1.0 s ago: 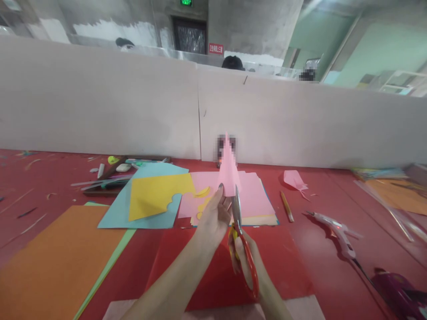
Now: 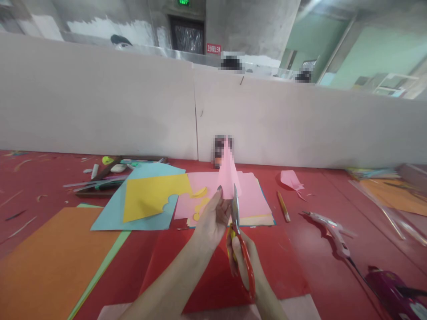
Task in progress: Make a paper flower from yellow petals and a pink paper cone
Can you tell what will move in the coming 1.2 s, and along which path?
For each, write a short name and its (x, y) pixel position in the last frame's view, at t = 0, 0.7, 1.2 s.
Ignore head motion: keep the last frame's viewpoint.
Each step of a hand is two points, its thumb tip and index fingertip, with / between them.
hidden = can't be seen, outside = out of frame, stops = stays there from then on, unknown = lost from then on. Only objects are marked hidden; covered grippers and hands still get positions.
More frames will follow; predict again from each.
left hand: (221, 189)/(226, 186) (222, 189)/(226, 187) (214, 187)/(217, 184)

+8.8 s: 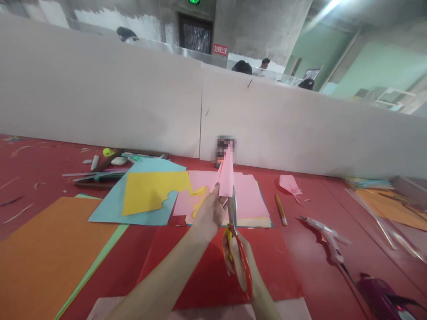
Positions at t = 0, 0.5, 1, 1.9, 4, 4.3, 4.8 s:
left hand: (220, 184)/(225, 182) (222, 188)/(224, 187) (221, 189)/(224, 185) (219, 187)/(223, 185) (218, 185)/(224, 184) (225, 189)/(230, 192) (219, 185)/(222, 185)
right hand: (231, 237)/(224, 247) (227, 235)/(226, 227) (226, 236)/(224, 229) (231, 234)/(229, 249) unknown

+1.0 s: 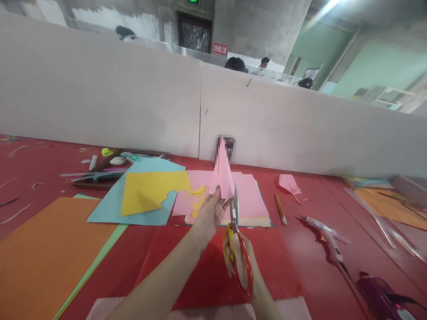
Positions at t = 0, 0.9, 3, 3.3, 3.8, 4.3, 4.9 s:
folded pink paper: (222, 174) (222, 175) (225, 174) (229, 175) (225, 170) (214, 165) (224, 171)
left hand: (221, 189)/(223, 185) (219, 187)/(222, 185) (218, 185)/(224, 184) (224, 188)/(230, 192) (218, 185)/(222, 185) (206, 180)/(208, 179) (211, 183)/(212, 180)
right hand: (226, 235)/(223, 229) (231, 234)/(229, 249) unknown

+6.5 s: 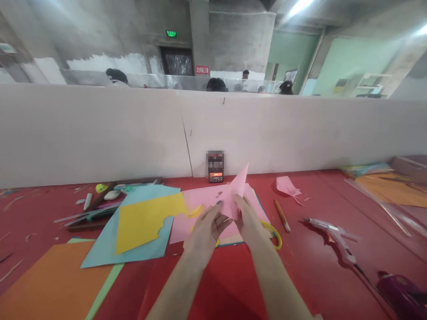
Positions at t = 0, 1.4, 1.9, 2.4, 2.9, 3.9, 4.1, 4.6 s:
folded pink paper: (234, 194) (240, 189) (245, 190) (238, 193) stops
left hand: (222, 205)/(221, 209) (231, 208)/(230, 220) (229, 207)/(235, 210) (232, 210)/(229, 215) (231, 207)/(230, 218) (228, 207)/(230, 210) (228, 207)/(229, 215) (226, 210)/(225, 219)
right hand: (234, 192)/(228, 189) (234, 196)/(239, 185) (240, 195)/(243, 185) (235, 198)/(237, 187) (233, 197)/(235, 188) (234, 193)/(236, 190) stops

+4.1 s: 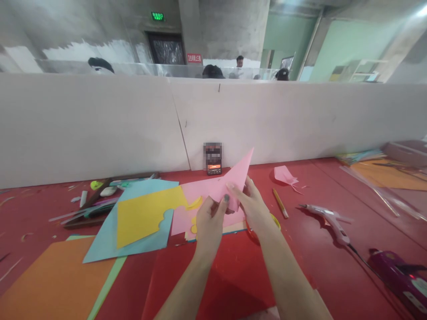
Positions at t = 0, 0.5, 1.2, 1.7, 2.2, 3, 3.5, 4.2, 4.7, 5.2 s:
folded pink paper: (235, 182) (238, 184) (234, 181) (231, 182) (238, 183) (240, 182) (244, 180) (243, 182) (240, 182) (239, 182)
left hand: (227, 198)/(228, 205) (225, 201)/(224, 210) (225, 197)/(227, 201) (223, 198)/(226, 206) (218, 197)/(224, 211) (226, 200)/(228, 212) stops
right hand: (231, 184)/(234, 181) (237, 184)/(234, 182) (230, 189)/(230, 179) (227, 187)/(230, 183) (239, 182)/(237, 176) (233, 188)/(237, 167) unknown

